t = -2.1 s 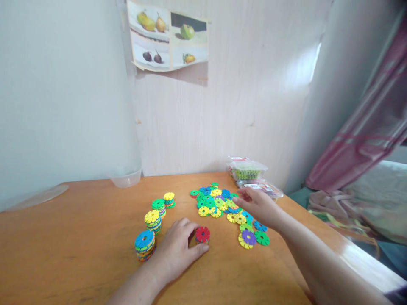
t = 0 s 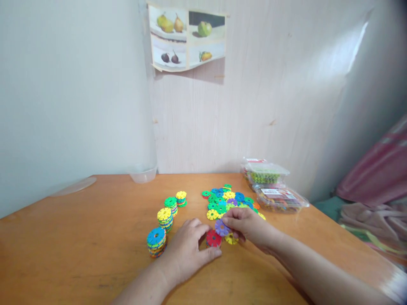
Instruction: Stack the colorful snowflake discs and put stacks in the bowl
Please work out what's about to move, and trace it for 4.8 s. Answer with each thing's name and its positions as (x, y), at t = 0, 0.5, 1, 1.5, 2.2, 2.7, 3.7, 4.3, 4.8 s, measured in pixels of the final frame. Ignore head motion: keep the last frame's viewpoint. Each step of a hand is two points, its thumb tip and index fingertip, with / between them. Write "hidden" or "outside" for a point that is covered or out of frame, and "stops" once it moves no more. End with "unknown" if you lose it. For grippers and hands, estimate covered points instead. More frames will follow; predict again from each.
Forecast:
purple snowflake disc: (223, 227) (213, 237) (213, 237) (213, 237) hidden hidden hidden hidden hidden
yellow snowflake disc: hidden hidden (237, 219) (237, 219) (214, 236) (214, 236) hidden hidden hidden
yellow snowflake disc: (231, 238) (231, 238) (231, 238) (231, 238) (230, 237) (229, 236) (214, 236) stops
right hand: (223, 220)/(225, 227) (219, 228)/(223, 234) (242, 216)/(241, 216) (239, 220)/(243, 222) (215, 228)/(220, 232) (234, 241)/(230, 232) (220, 225)/(223, 227) (241, 218)/(243, 219) (241, 227)/(243, 224)

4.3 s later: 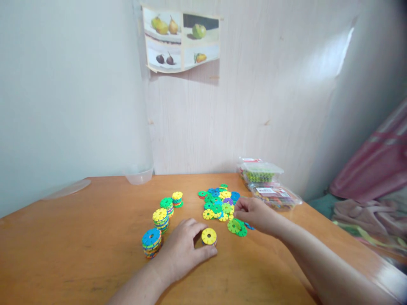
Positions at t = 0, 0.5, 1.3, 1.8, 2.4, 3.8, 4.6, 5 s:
lime green snowflake disc: (234, 226) (234, 226) (210, 235) (210, 235) (210, 235) hidden hidden hidden
green snowflake disc: (238, 223) hidden hidden (237, 223) (239, 223) (210, 235) stops
green snowflake disc: (242, 231) (242, 231) (242, 231) (242, 231) (242, 231) (242, 231) (237, 228) (217, 228)
right hand: (236, 217)/(238, 218) (237, 225)/(239, 223) (226, 216)/(229, 218) (239, 228)/(240, 221) (238, 228)/(241, 221) (240, 228)/(242, 224) (240, 232)/(240, 226) (217, 221)/(221, 224)

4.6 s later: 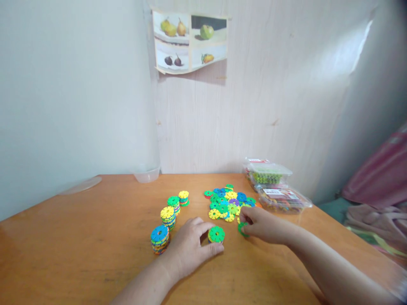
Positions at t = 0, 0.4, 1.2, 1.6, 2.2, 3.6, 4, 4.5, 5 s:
green snowflake disc: (244, 229) (223, 228) (216, 234) (216, 234) (216, 234) hidden hidden hidden hidden
green snowflake disc: hidden hidden hidden hidden (233, 217) (216, 233) (216, 233) (216, 233) hidden
yellow snowflake disc: hidden hidden hidden hidden (225, 217) (225, 217) (225, 217) (226, 213) (216, 233)
right hand: (246, 233)/(246, 227) (223, 221)/(227, 224) (238, 211)/(239, 213) (224, 220)/(224, 209) (236, 214)/(238, 219) (227, 214)/(230, 218) (229, 222)/(228, 214) (230, 207)/(237, 216) (229, 215)/(233, 222)

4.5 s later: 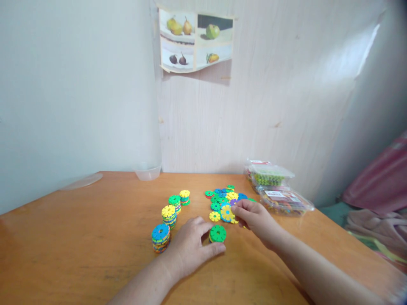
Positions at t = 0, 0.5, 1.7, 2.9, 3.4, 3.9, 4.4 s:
stack of colorful snowflake discs: (218, 237) (218, 237) (218, 237) (218, 237) (217, 238) (216, 238) (208, 229)
yellow snowflake disc: (228, 213) (217, 233) hidden hidden hidden hidden hidden
blue snowflake disc: hidden (226, 218) (217, 232) (218, 232) (217, 232) (216, 232) (208, 224)
left hand: (225, 248)/(215, 245) (225, 248)/(212, 245) (226, 248)/(216, 242) (212, 225)/(205, 247) (171, 206)/(170, 228) (154, 194)/(163, 211) (147, 189)/(158, 204)
right hand: (232, 208)/(239, 216) (230, 216)/(234, 222) (223, 218)/(228, 226) (224, 224)/(229, 236) (225, 257)/(228, 240) (224, 254)/(226, 245) (213, 243)/(218, 238)

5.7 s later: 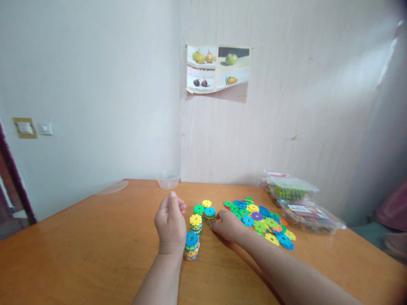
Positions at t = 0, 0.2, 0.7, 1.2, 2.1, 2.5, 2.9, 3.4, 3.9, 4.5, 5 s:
lime green snowflake disc: hidden hidden hidden (264, 237) (264, 233) (263, 233) (245, 254) (245, 254) hidden hidden hidden
blue snowflake disc: hidden hidden hidden (253, 239) (253, 239) (253, 239) (253, 239) (251, 239) (243, 254) (243, 254) hidden
yellow snowflake disc: hidden hidden hidden (267, 252) (267, 252) (267, 252) (267, 252) (267, 252) (267, 252) (265, 246) (245, 253)
left hand: (174, 196)/(182, 205) (173, 195)/(182, 205) (222, 222)/(220, 237) (245, 242)/(237, 256) (251, 250)/(249, 250) (246, 246)/(246, 255) (237, 240)/(240, 245) (239, 260)/(238, 252) (241, 262)/(239, 255) (243, 259)/(240, 256) (242, 261)/(237, 259)
right hand: (212, 224)/(216, 225) (233, 217)/(232, 218) (238, 230)/(237, 218) (259, 225)/(249, 221) (259, 237)/(260, 230) (260, 233)/(262, 231) (252, 234)/(251, 238) (253, 234)/(255, 236) (258, 237)/(260, 241) (263, 249)/(266, 244) (252, 238)/(249, 238)

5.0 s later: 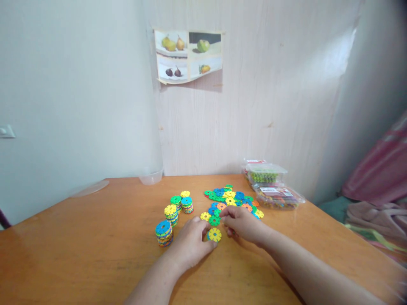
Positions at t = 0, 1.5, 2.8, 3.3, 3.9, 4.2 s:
green snowflake disc: hidden (231, 230) (215, 234) stops
right hand: (223, 221)/(221, 221) (234, 234)/(236, 228) (221, 219)/(214, 216) (224, 221)/(226, 221) (233, 225)/(233, 224) (240, 231)/(236, 227)

